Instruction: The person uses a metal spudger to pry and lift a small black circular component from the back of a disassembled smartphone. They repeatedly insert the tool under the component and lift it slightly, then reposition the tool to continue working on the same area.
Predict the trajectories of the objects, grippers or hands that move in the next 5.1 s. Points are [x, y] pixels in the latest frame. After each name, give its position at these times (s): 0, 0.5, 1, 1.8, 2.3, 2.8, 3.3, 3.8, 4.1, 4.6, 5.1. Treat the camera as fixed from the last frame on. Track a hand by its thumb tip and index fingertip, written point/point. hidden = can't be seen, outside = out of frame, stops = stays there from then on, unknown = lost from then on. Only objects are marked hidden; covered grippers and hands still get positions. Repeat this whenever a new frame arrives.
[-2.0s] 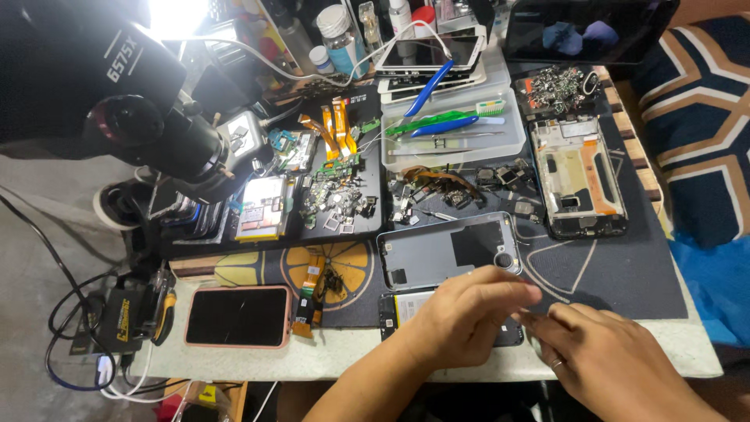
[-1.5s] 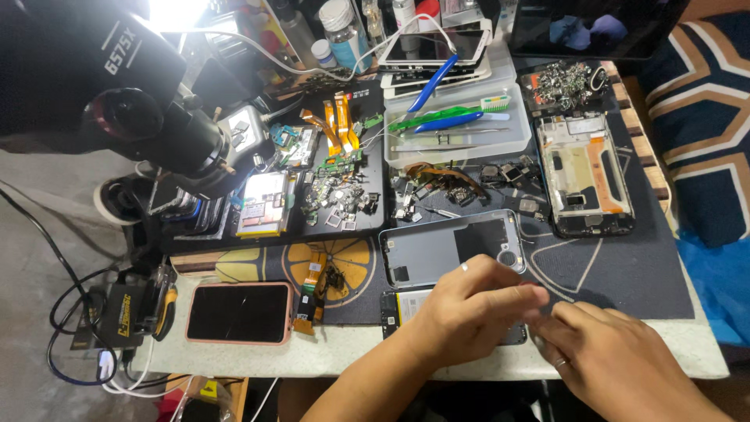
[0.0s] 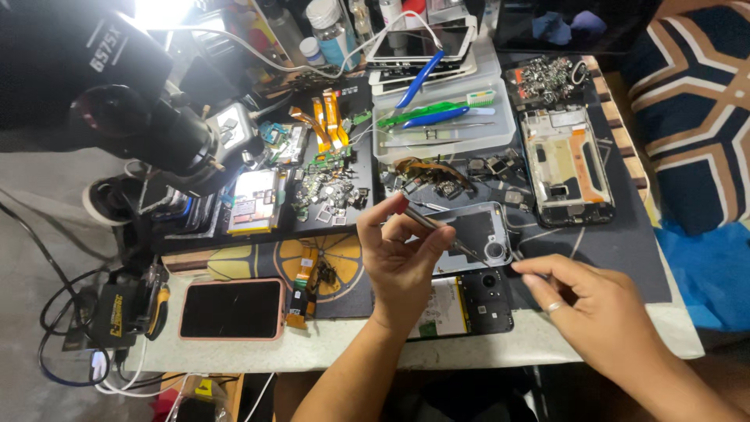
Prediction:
metal precision screwdriver with red cap: [438, 231] [464, 248] [462, 246] [432, 249] [430, 263] [430, 264] [437, 257] [435, 257] [422, 259] [433, 319] [439, 314]
left hand: [447, 236]/[403, 199] [476, 259]/[442, 218] [475, 261]/[441, 221] [446, 256]/[391, 223] [450, 275]/[390, 249] [452, 276]/[394, 252] [460, 272]/[401, 245] [456, 269]/[397, 244] [446, 268]/[387, 247] [453, 316]/[417, 309] [460, 310]/[435, 305]
right hand: [526, 285]/[522, 271] [506, 288]/[503, 278] [505, 290]/[506, 275] [524, 278]/[541, 267] [512, 286]/[513, 241] [511, 285]/[513, 241] [513, 281]/[517, 243] [516, 278]/[516, 244] [508, 299]/[508, 276] [524, 352]/[485, 315] [520, 356]/[490, 316]

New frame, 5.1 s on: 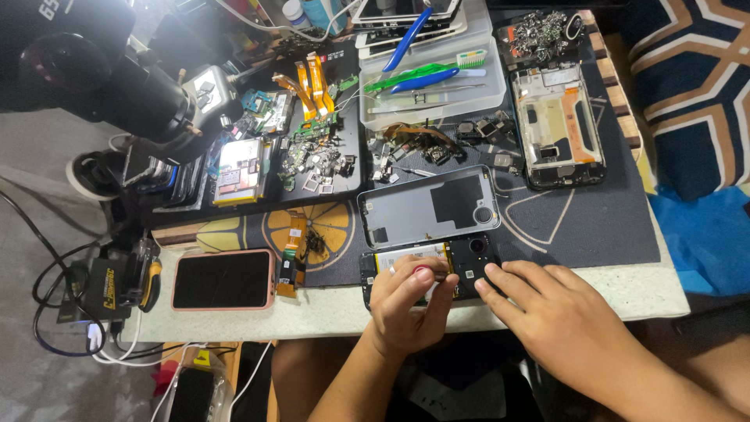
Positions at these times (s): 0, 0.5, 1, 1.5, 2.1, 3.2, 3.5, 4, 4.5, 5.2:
metal precision screwdriver with red cap: [431, 277] [437, 277] [451, 273] [452, 272] [456, 276] [461, 276] [469, 278] [460, 276] [411, 263] [420, 262]
left hand: [453, 274]/[426, 266] [458, 276]/[440, 268] [472, 287]/[447, 268] [457, 277]/[448, 264] [459, 282]/[453, 269] [467, 282]/[453, 267] [469, 283]/[458, 268] [462, 280]/[449, 269] [433, 264]/[372, 250] [444, 268]/[387, 246]
right hand: [514, 319]/[485, 281] [514, 318]/[485, 281] [478, 296]/[471, 269] [471, 293]/[469, 272] [471, 294]/[469, 274] [478, 291]/[468, 269] [480, 291]/[476, 270] [473, 293]/[471, 272] [473, 283]/[471, 258] [475, 287]/[471, 273]

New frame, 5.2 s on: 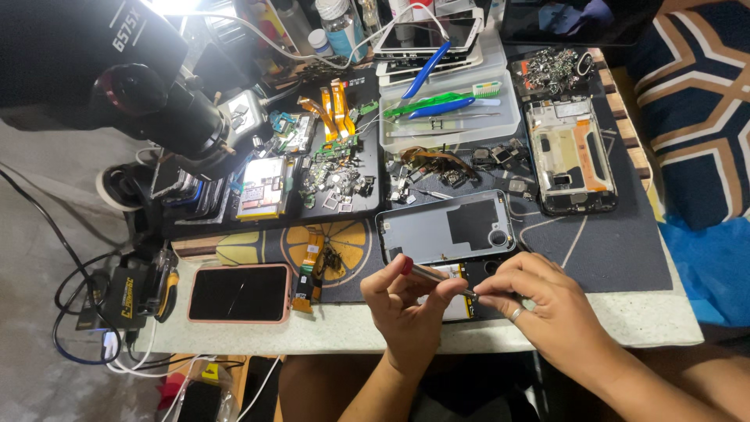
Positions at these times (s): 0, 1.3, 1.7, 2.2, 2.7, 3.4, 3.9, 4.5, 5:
metal precision screwdriver with red cap: [434, 277] [439, 277] [421, 284] [427, 288] [431, 289] [435, 281] [437, 280] [437, 299] [457, 306]
left hand: [456, 284]/[403, 260] [463, 286]/[411, 263] [433, 288]/[374, 279] [442, 291]/[382, 283] [446, 294]/[386, 284] [455, 290]/[396, 274] [456, 286]/[402, 273] [457, 301]/[414, 291] [470, 308]/[447, 294]
right hand: [486, 304]/[482, 290] [491, 299]/[493, 292] [496, 286]/[496, 281] [493, 290]/[491, 286] [493, 291]/[491, 287] [494, 289]/[496, 286] [496, 285]/[495, 276] [494, 309]/[486, 289] [493, 310]/[486, 291]

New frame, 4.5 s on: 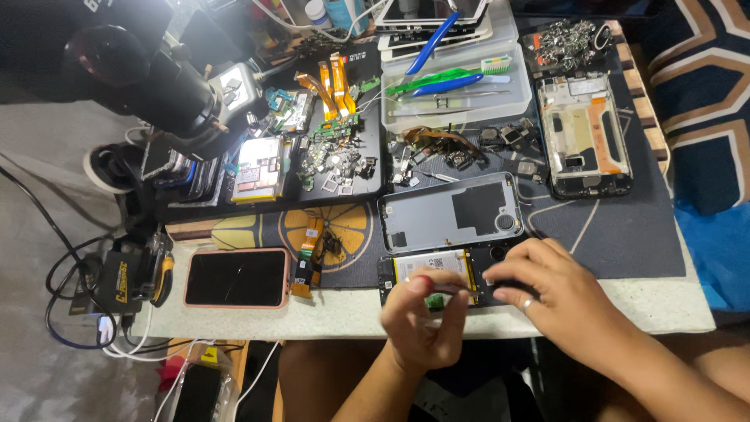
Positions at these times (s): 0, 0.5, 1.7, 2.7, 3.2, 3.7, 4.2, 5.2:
metal precision screwdriver with red cap: [443, 288] [464, 296] [480, 292] [490, 297] [483, 290] [500, 297] [507, 303] [443, 240]
left hand: [463, 290]/[420, 281] [477, 297]/[455, 284] [489, 296]/[472, 280] [480, 301]/[487, 291] [487, 292]/[481, 278] [495, 313]/[496, 303] [497, 311]/[504, 301] [445, 245]/[396, 217]
right hand: [499, 296]/[492, 276] [499, 298]/[491, 278] [508, 298]/[488, 282] [514, 302]/[491, 291] [511, 302]/[487, 289] [518, 300]/[498, 295] [519, 305]/[492, 289] [515, 279]/[500, 249]

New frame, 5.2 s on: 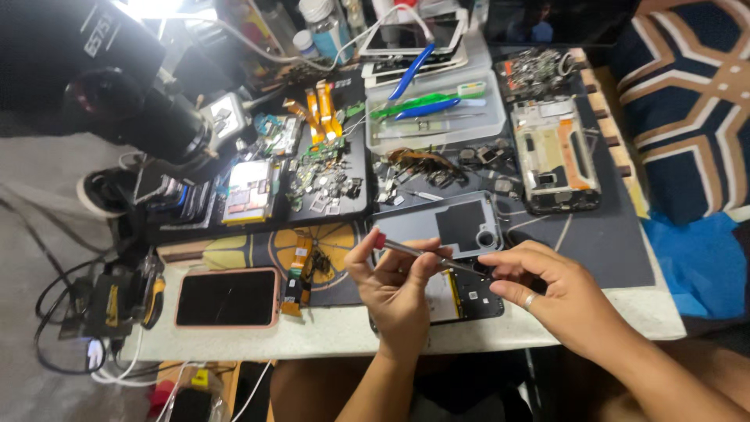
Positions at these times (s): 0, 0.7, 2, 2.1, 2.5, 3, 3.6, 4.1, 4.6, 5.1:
metal precision screwdriver with red cap: [427, 256] [434, 258] [428, 276] [429, 276] [432, 276] [436, 277] [439, 278] [440, 287] [480, 301] [483, 303]
left hand: [429, 260]/[382, 234] [445, 268]/[403, 236] [437, 282]/[380, 268] [438, 282]/[381, 269] [444, 283]/[390, 270] [447, 284]/[395, 271] [457, 284]/[406, 270] [463, 293]/[409, 278] [496, 306]/[465, 291] [499, 306]/[471, 289]
right hand: [496, 292]/[481, 263] [487, 287]/[480, 272] [501, 273]/[500, 269] [501, 274]/[499, 270] [499, 275]/[497, 271] [497, 276]/[496, 272] [497, 285]/[493, 272] [510, 280]/[501, 270] [541, 310]/[498, 291] [537, 311]/[498, 291]

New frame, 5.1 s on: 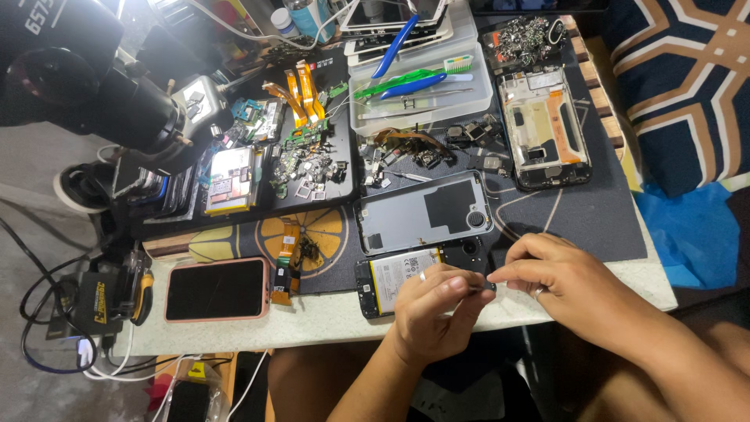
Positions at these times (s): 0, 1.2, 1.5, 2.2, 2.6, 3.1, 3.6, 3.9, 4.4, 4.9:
metal precision screwdriver with red cap: [473, 287] [514, 301] [509, 292] [530, 293] [527, 293] [523, 296] [534, 296] [530, 295] [511, 293] [374, 235]
left hand: [491, 289]/[459, 274] [503, 303]/[516, 292] [510, 300]/[514, 286] [510, 303]/[530, 296] [502, 304]/[513, 296] [512, 299]/[526, 287] [510, 309]/[532, 300] [505, 307]/[530, 299] [497, 307]/[518, 303] [375, 234]/[334, 212]
right hand: [531, 291]/[491, 272] [501, 305]/[497, 285] [508, 302]/[495, 285] [508, 296]/[499, 281] [511, 296]/[495, 281] [513, 298]/[499, 285] [515, 300]/[499, 283] [512, 300]/[498, 282] [516, 292]/[497, 269] [505, 295]/[493, 264]

